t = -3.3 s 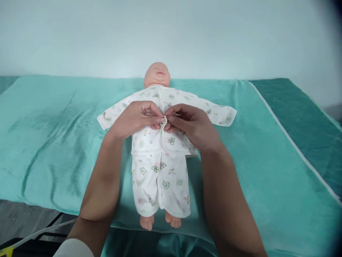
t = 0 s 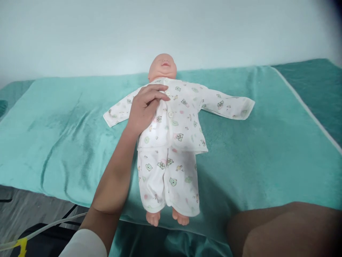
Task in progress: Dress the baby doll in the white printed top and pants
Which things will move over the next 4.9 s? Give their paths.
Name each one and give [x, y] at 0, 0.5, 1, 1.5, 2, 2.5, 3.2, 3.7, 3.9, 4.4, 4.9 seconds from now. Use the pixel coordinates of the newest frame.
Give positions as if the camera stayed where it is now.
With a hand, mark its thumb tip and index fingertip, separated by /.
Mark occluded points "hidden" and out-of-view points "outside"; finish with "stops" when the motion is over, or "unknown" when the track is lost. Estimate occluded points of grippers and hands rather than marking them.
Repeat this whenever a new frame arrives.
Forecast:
left hand: [159, 96]/[169, 102] [159, 95]/[168, 100] [155, 96]/[167, 98] [137, 106]/[134, 95] [113, 119]/[107, 110] [100, 112]/[101, 107] [106, 112]/[100, 104] [122, 143]/[123, 134] [134, 168]/[139, 159] [155, 206]/[150, 198] [147, 207]/[148, 206]

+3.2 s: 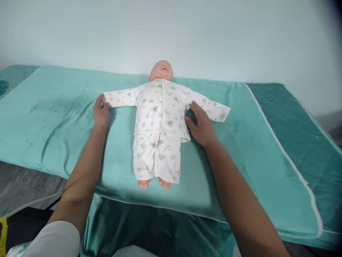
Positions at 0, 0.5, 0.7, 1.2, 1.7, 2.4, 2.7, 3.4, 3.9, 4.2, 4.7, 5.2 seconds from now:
left hand: [110, 102]/[105, 94] [122, 128]/[124, 120] [131, 148]/[136, 141] [146, 180]/[143, 170] [139, 178]/[141, 174] [138, 181]/[135, 184] [138, 181]/[141, 186] [159, 179]/[167, 172] [155, 187]/[161, 188] [143, 191]/[150, 194] [131, 115]/[129, 108] [131, 113]/[131, 107]
right hand: [186, 119]/[188, 104] [180, 154]/[177, 139] [182, 170]/[181, 157] [155, 175]/[152, 175] [152, 188]/[149, 190] [166, 180]/[173, 183] [180, 182]/[174, 185] [168, 180]/[173, 175] [178, 188]/[175, 189] [183, 189]/[182, 191] [212, 113]/[219, 110] [218, 115]/[223, 107]

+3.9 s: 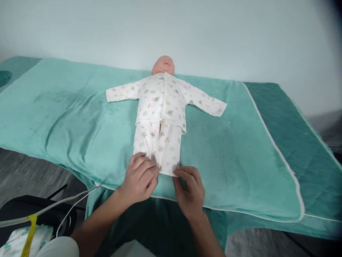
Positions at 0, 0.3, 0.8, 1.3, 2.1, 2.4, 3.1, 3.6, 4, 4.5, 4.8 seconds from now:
bundle of white cloth with teal prints: [27, 241] [27, 241] [27, 241] [27, 241] [27, 241] [27, 241] outside outside [88, 171] [147, 196] [186, 159]
left hand: [154, 172]/[160, 172] [143, 174]/[150, 175] [133, 107]/[131, 100] [133, 104]/[133, 99] [144, 104]/[141, 95] [133, 121]/[137, 114] unknown
right hand: [176, 174]/[173, 173] [180, 174]/[179, 175] [210, 107]/[216, 105] [215, 109]/[221, 102] [178, 110]/[174, 109] [182, 125]/[178, 121] [197, 148]/[198, 134] [198, 150]/[197, 138] [176, 184]/[180, 158] [132, 200]/[159, 137] [176, 166]/[204, 137]

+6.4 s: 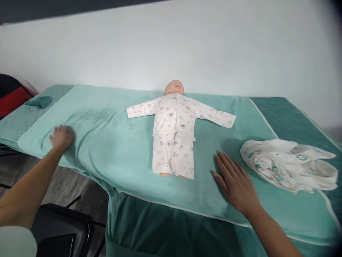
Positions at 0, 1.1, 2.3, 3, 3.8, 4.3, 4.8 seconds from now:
left hand: [72, 129]/[70, 127] [90, 132]/[87, 126] [105, 131]/[103, 124] [88, 129]/[81, 124] [77, 137]/[71, 131] [73, 146]/[68, 139] [87, 140]/[80, 131]
right hand: [213, 173]/[216, 155] [213, 172]/[217, 154] [199, 158]/[200, 142] [214, 147]/[221, 137] [215, 146]/[221, 137] [215, 146]/[221, 138] [206, 138]/[210, 127]

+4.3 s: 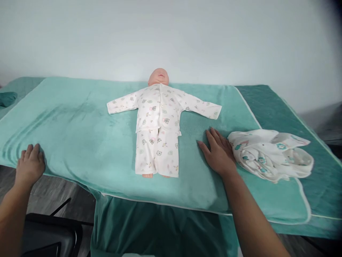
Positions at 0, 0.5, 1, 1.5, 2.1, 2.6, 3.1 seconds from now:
left hand: [45, 152]/[39, 143] [60, 144]/[51, 134] [159, 85]/[164, 83] [159, 87]/[163, 87] [157, 90]/[161, 85] stops
right hand: [200, 141]/[206, 131] [191, 132]/[195, 120] [165, 86]/[162, 84] [166, 89]/[163, 89] [168, 90]/[162, 85] [166, 89]/[162, 85] [166, 89]/[163, 85]

